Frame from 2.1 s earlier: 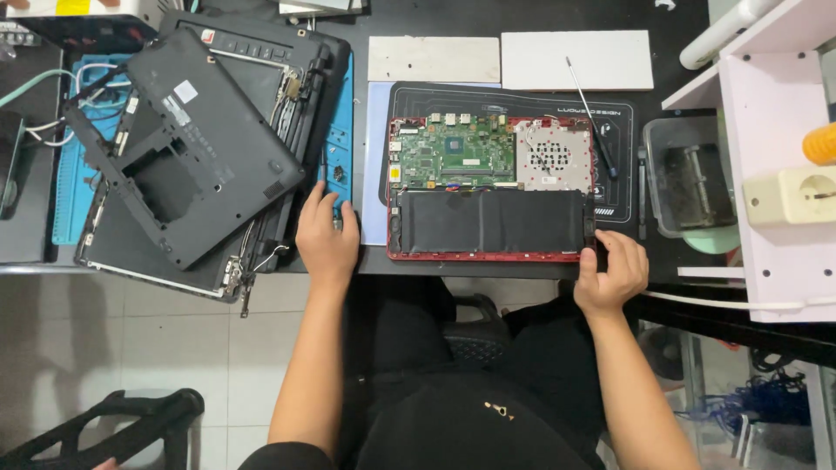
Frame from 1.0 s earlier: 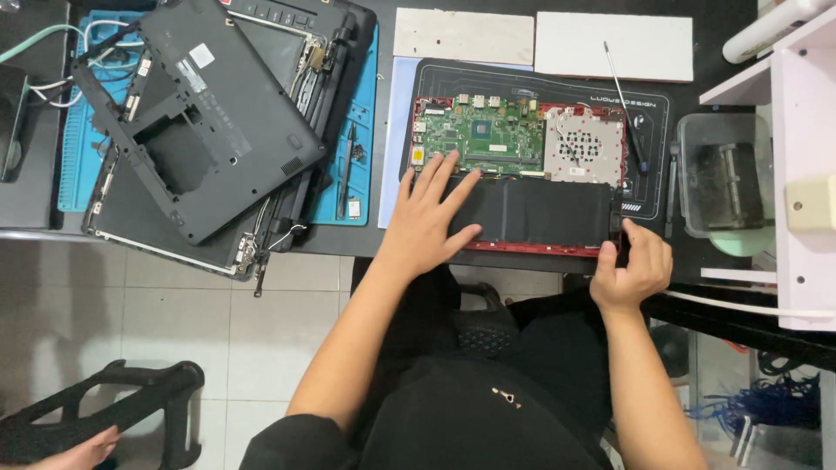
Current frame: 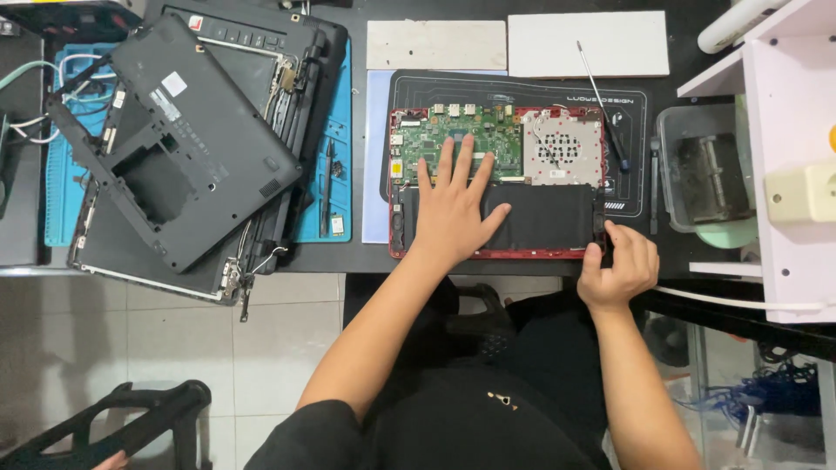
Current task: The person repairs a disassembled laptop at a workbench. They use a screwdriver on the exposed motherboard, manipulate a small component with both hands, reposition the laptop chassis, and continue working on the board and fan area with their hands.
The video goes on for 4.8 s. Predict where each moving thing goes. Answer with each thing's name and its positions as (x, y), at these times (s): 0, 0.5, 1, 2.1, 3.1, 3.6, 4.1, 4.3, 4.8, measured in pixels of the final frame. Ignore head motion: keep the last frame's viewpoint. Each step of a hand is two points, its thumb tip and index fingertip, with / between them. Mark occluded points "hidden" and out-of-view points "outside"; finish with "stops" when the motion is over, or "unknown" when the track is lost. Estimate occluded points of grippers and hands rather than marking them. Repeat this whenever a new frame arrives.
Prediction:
black laptop bottom cover: (179, 141) (179, 141) (179, 141) (181, 146) (207, 126) (531, 319) (550, 338) (518, 340) (499, 223)
left hand: (506, 208)/(487, 153) (507, 207)/(487, 154) (517, 245)/(499, 192) (278, 210)/(207, 172) (323, 252)/(232, 198) (422, 383)/(461, 374) (410, 398)/(403, 330) (422, 379)/(405, 323) (403, 251)/(367, 204)
right hand: (590, 241)/(608, 225) (590, 241)/(609, 222) (588, 240)/(608, 222) (588, 239)/(606, 225) (593, 239)/(613, 222) (734, 328)/(641, 288) (659, 359)/(637, 331) (624, 357)/(603, 334) (594, 260)/(625, 210)

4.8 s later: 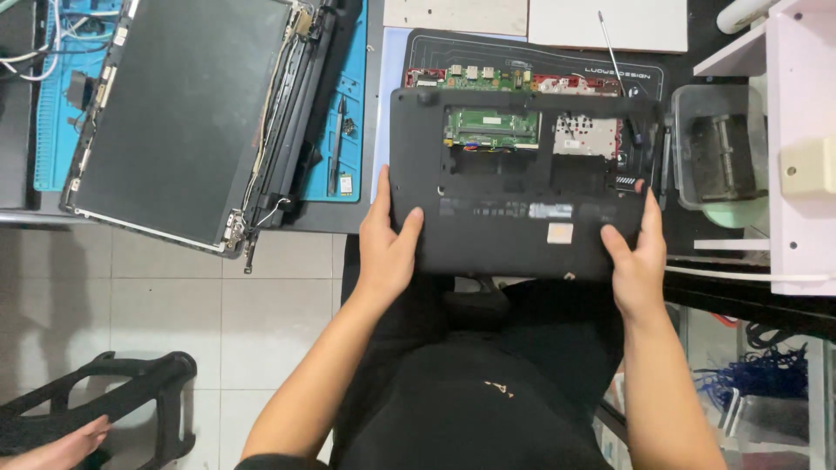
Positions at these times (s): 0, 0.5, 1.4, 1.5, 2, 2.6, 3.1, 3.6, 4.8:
black laptop bottom cover: (517, 187) (512, 150) stops
left hand: (418, 213)/(384, 164) (433, 162)/(388, 117) (463, 161)/(438, 104) (473, 160)/(440, 102) stops
right hand: (605, 233)/(638, 185) (580, 175)/(624, 145) (573, 168)/(623, 132) (573, 160)/(616, 106) (563, 125)/(595, 73) (568, 116)/(569, 114) (578, 110)/(578, 110) (563, 118)/(571, 97) (573, 115)/(571, 106)

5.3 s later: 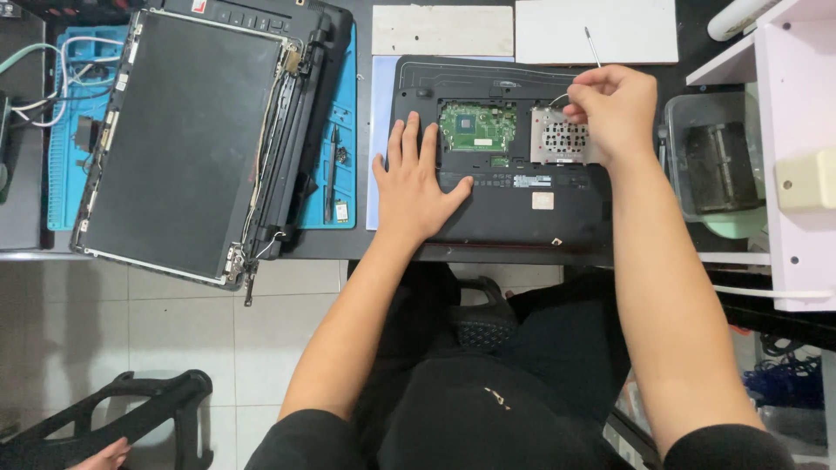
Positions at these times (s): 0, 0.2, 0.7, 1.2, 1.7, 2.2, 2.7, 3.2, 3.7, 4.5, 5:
black laptop bottom cover: (499, 167) (499, 167) (507, 166) (516, 160) (510, 167) (507, 166) (508, 168) (507, 168) (503, 166) (482, 210) (464, 327)
left hand: (469, 183)/(430, 125) (468, 183)/(430, 126) (476, 180)/(439, 122) (480, 178)/(450, 122) (473, 180)/(445, 126) (473, 182)/(438, 126) (472, 182)/(437, 120) (482, 150)/(462, 102) (493, 108)/(492, 88) (433, 172)/(464, 127) (417, 287)/(443, 251)
right hand: (574, 88)/(573, 85) (574, 85)/(576, 82) (558, 143)/(558, 130) (598, 128)/(598, 119) (596, 85)/(592, 78) (613, 117)/(617, 106) (583, 136)/(597, 118) (534, 144)/(541, 135) (595, 186)/(617, 180) (619, 172)/(615, 169) (559, 112)/(560, 108)

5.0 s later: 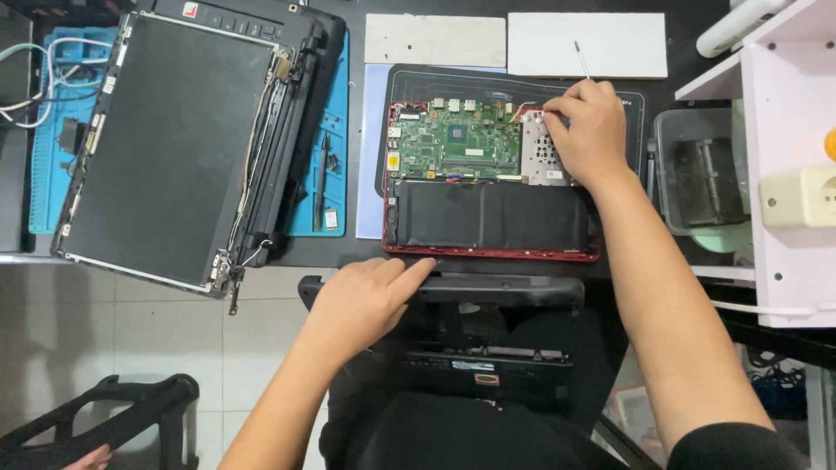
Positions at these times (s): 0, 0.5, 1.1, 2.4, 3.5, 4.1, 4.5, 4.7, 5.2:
left hand: (399, 296)/(426, 260) (416, 300)/(439, 266) stops
right hand: (546, 117)/(547, 113) (542, 105)/(531, 100) (546, 102)/(533, 102) (542, 110)/(536, 109) (535, 111)/(530, 106) (540, 107)/(529, 103) (544, 102)/(534, 106) (544, 105)/(536, 110) (539, 131)/(533, 114)

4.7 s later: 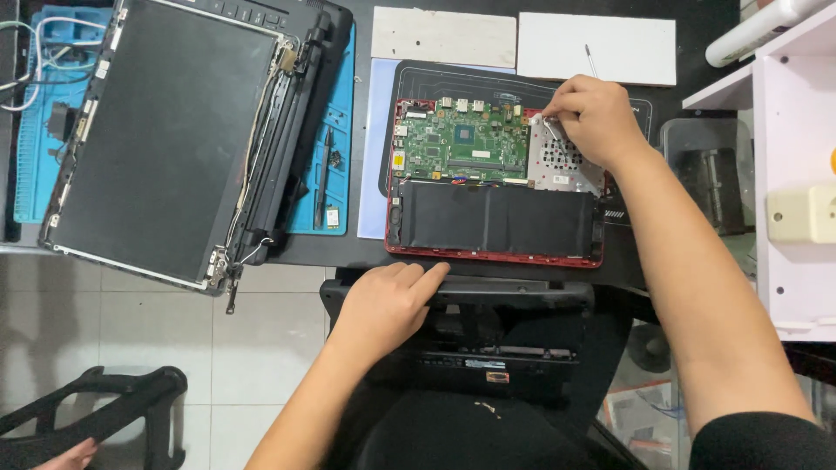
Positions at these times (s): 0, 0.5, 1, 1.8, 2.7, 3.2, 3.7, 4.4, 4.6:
left hand: (419, 303)/(440, 267) (420, 305)/(440, 271) (421, 309)/(440, 273) (420, 306)/(437, 270) (421, 305)/(440, 271) (420, 308)/(439, 272) (419, 308)/(439, 274) (413, 303)/(431, 267) (414, 286)/(432, 246)
right hand: (556, 108)/(548, 112) (551, 134)/(546, 117) (535, 135)/(541, 130) (533, 115)/(539, 112) (530, 118)/(528, 118) (544, 122)/(529, 116) (537, 141)/(528, 127) (618, 207)/(585, 178) (587, 327)/(570, 285)

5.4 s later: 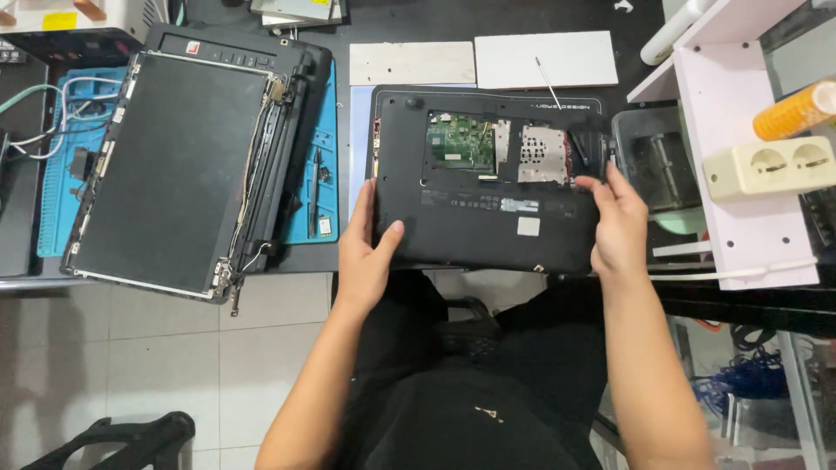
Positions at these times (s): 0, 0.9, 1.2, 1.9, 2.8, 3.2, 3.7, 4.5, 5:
black laptop bottom cover: (490, 184) (471, 176) (467, 178) (473, 176) (476, 171) (488, 162) (497, 181) (487, 201) (485, 201)
red laptop chassis with motherboard and battery: (481, 150) (481, 150) (481, 150) (462, 148) (458, 135) (461, 117) (452, 121) (390, 130) (384, 126)
long screwdriver with dark handle: (555, 99) (555, 99) (555, 99) (570, 113) (550, 64) stops
left hand: (399, 224)/(370, 180) (407, 219)/(385, 190) (409, 217)/(383, 190) (405, 179)/(376, 148) (374, 144)/(357, 119) (366, 135)/(359, 115) (377, 186)/(364, 156) (399, 217)/(386, 188) (407, 216)/(389, 184)
right hand: (598, 187)/(600, 164) (550, 171)/(573, 153) (559, 159)/(569, 147) (556, 121)/(571, 135) (592, 81)/(570, 94) (645, 104)/(614, 113) (660, 169)/(630, 158) (481, 209)/(491, 176) (484, 205)/(495, 174)

